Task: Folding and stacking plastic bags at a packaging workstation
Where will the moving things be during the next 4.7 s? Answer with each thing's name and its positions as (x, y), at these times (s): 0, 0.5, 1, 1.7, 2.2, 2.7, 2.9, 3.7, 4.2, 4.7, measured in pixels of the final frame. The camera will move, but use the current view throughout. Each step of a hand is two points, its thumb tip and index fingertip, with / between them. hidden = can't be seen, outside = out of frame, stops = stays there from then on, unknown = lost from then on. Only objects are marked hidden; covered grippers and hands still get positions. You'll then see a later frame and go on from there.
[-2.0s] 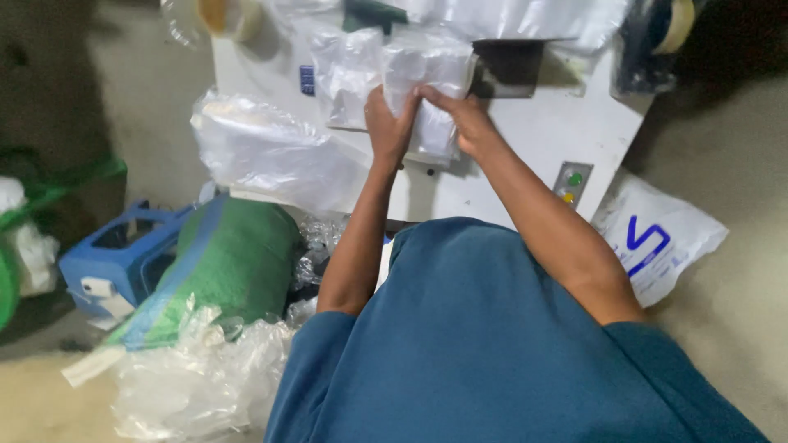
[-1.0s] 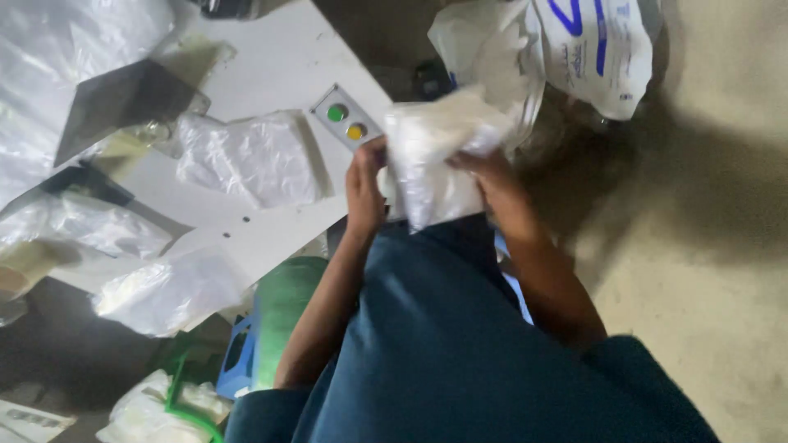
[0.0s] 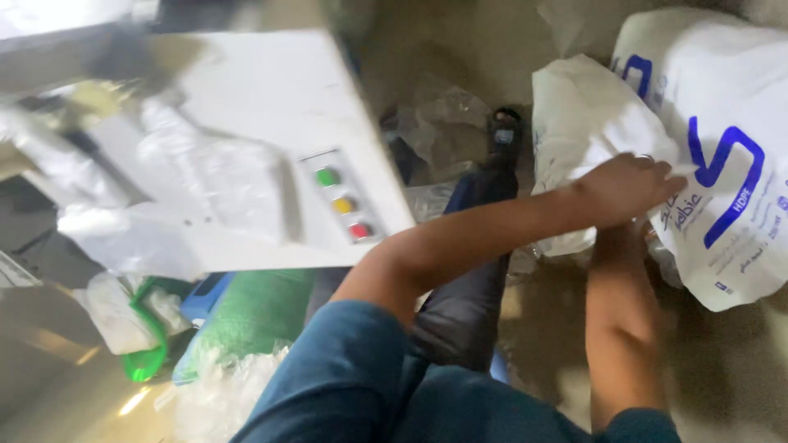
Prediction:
stack of clear plastic bags: hidden hidden outside outside (167, 375) (193, 337) (109, 309) (107, 298) (87, 295) (89, 291)
stack of clear plastic bags: hidden hidden outside (198, 195) (205, 219) stops
single clear wrapper bag: hidden hidden hidden hidden hidden hidden hidden hidden (168, 250) (117, 273)
left hand: (643, 199)/(675, 183) (15, 204)/(46, 187) outside (109, 208)/(136, 188) (116, 412)/(185, 378) (161, 337)/(159, 313) (50, 370)/(146, 283) (189, 256)/(194, 257) (169, 265)/(181, 252) (121, 279)/(129, 282)
right hand: (548, 167)/(575, 151) (162, 95)/(186, 103) outside outside (158, 377)/(133, 306) (159, 354)/(210, 316) (89, 320)/(116, 290) (95, 317)/(125, 263) (79, 311)/(102, 262) (80, 305)/(100, 260)

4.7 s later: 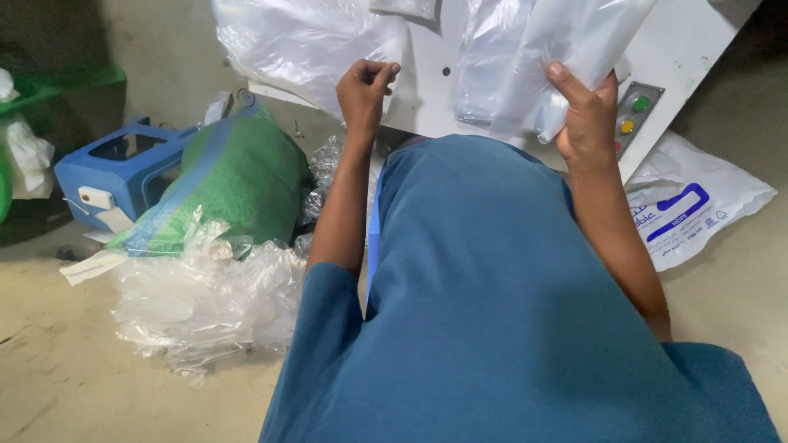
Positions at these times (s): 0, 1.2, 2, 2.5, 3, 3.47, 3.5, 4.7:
stack of clear plastic bags: (573, 62) (536, 50) (524, 116) (509, 106) hidden hidden hidden hidden
stack of clear plastic bags: (490, 64) (490, 64) (490, 64) (509, 17) (534, 145) (524, 117) (524, 117) (489, 61)
single clear wrapper bag: (376, 55) (529, 70) (533, 116) (509, 106) hidden hidden hidden hidden
left hand: (395, 65)/(390, 72) (532, 61)/(529, 68) (502, 60)/(504, 51) (508, 36)/(504, 22) (492, 123)/(496, 141) (511, 107)/(486, 89) (512, 100)/(481, 83) (467, 72)/(456, 42)
right hand: (551, 68)/(581, 42) (534, 120)/(523, 109) (564, 111)/(554, 109) (542, 3)/outside (568, 115)/(580, 69) (568, 116)/(540, 100) (543, 117)/(538, 105) (494, 75)/(499, 58)

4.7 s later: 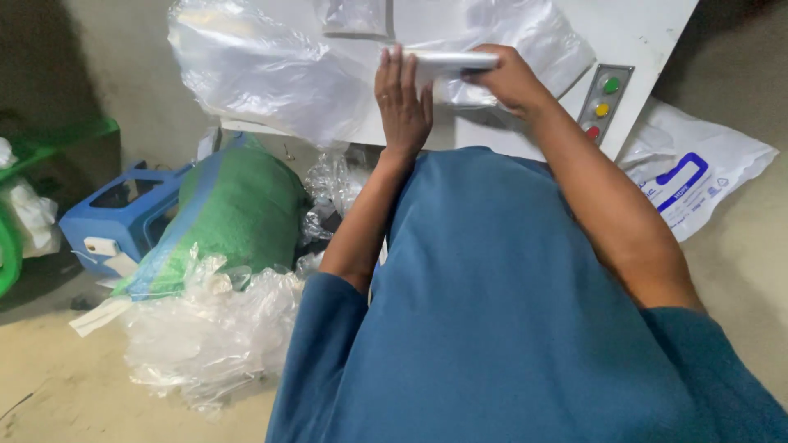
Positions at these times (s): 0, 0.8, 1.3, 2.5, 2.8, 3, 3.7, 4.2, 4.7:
stack of clear plastic bags: (453, 68) (440, 94) (506, 62) (517, 69) (516, 62) (468, 78) (563, 30) (563, 37) (506, 55)
single clear wrapper bag: hidden hidden hidden (329, 78) (333, 85) (360, 80) (519, 60) (546, 37) (515, 57)
left hand: (430, 83)/(412, 57) (422, 97)/(361, 69) (336, 94)/(337, 99) (341, 83)/(342, 90) (359, 60)/(363, 60) (417, 51)/(411, 59) (497, 33)/(495, 45) (585, 52)/(582, 41) (559, 78)/(564, 65)
right hand: (460, 81)/(462, 64) (460, 98)/(475, 69) (510, 69)/(533, 55) (518, 76)/(557, 54) (526, 74)/(560, 54) (513, 59)/(542, 38) (563, 49)/(581, 40) (552, 78)/(568, 62) (524, 49)/(510, 42)

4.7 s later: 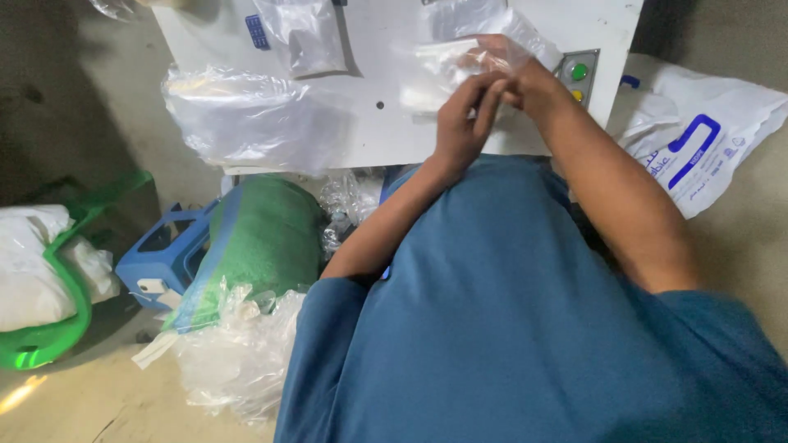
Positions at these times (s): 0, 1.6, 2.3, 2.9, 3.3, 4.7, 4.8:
packet of folded plastic bags: (305, 37) (305, 37) (305, 37) (305, 37) (305, 37) (305, 16) (305, 8)
pile of plastic bag packets: (492, 22) (492, 22) (492, 22) (492, 22) (492, 22) (491, 57) (479, 51)
stack of clear plastic bags: (446, 76) (417, 105) (426, 117) (429, 80) (442, 80) hidden hidden
single clear wrapper bag: (462, 71) (417, 105) (426, 113) (429, 80) (442, 80) hidden hidden
left hand: (498, 89)/(502, 76) (406, 88)/(402, 77) (413, 99)/(403, 94) (428, 83)/(423, 81) (442, 90)/(440, 91) (345, 44)/(311, 40) (329, 43)/(318, 44)
right hand: (476, 58)/(462, 53) (425, 145)/(406, 121) (426, 98)/(418, 70) unknown

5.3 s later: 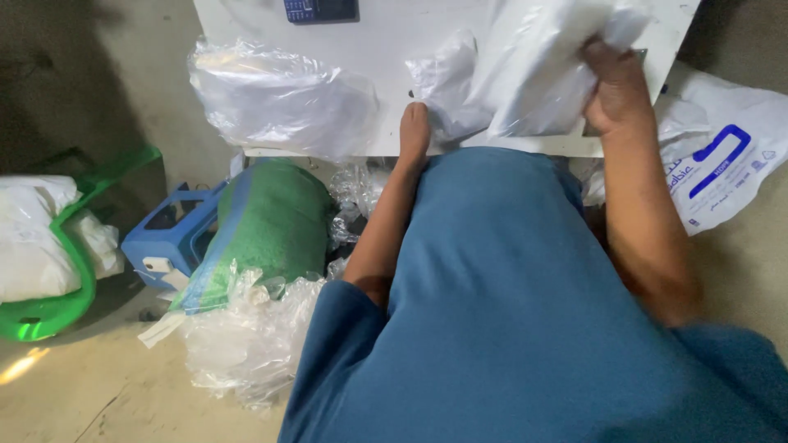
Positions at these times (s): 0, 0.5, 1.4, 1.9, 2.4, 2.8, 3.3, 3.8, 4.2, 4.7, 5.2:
pile of plastic bag packets: (554, 64) (443, 66) (425, 80) stops
stack of clear plastic bags: hidden hidden outside outside (668, 64) (626, 187) (643, 172) (605, 146) (622, 128) (577, 115) (582, 131)
stack of clear plastic bags: hidden hidden outside outside (504, 55) (503, 102) stops
left hand: (419, 109)/(427, 114) (439, 70)/(416, 61) outside outside (516, 34)/outside (558, 197)/(543, 175) (587, 165)/(553, 147) (565, 120)/(548, 99) (536, 195)/(497, 162) (349, 123)/(354, 130) (347, 121)/(352, 120)
right hand: (574, 54)/(583, 33) (459, 57)/(470, 44) outside outside unknown

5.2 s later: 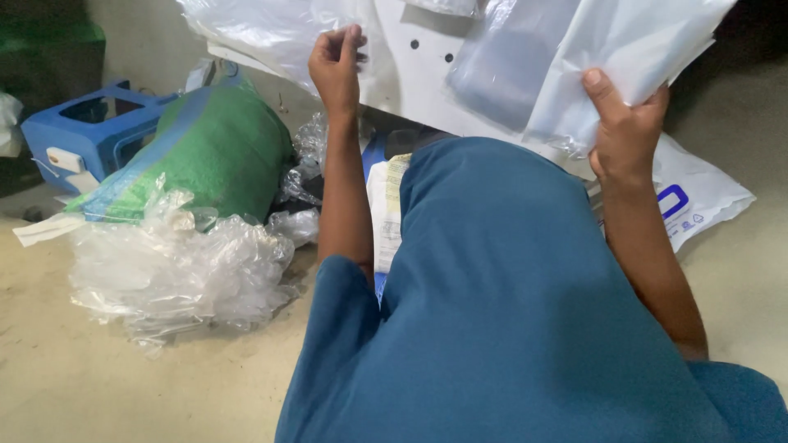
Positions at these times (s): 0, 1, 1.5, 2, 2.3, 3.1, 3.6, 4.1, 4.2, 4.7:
stack of clear plastic bags: (622, 68) (581, 118) (561, 116) (553, 135) (553, 135) (553, 135) (553, 135) hidden hidden hidden
stack of clear plastic bags: (511, 62) (511, 62) (511, 62) (581, 5) (597, 122) (575, 64) (632, 54) (521, 98) (523, 91) (511, 84)
single clear wrapper bag: (345, 31) (580, 114) (600, 136) (555, 135) (555, 135) (555, 135) (555, 135) hidden hidden hidden
left hand: (352, 30)/(357, 34) (569, 98)/(572, 84) (601, 80)/(606, 66) (561, 40)/(547, 27) (559, 152)/(511, 167) (554, 72)/(508, 54) (502, 108)/(500, 96) (500, 97)/(502, 58) (498, 106)/(504, 64) (496, 106)/(501, 62)
right hand: (586, 73)/(625, 49) (561, 104)/(558, 99) (592, 108)/(583, 107) (618, 18)/(606, 22) (589, 146)/(582, 118) (564, 93)/(580, 70) (602, 82)/(622, 68) (512, 111)/(535, 95) (525, 101)/(564, 73) (512, 87)/(514, 74)

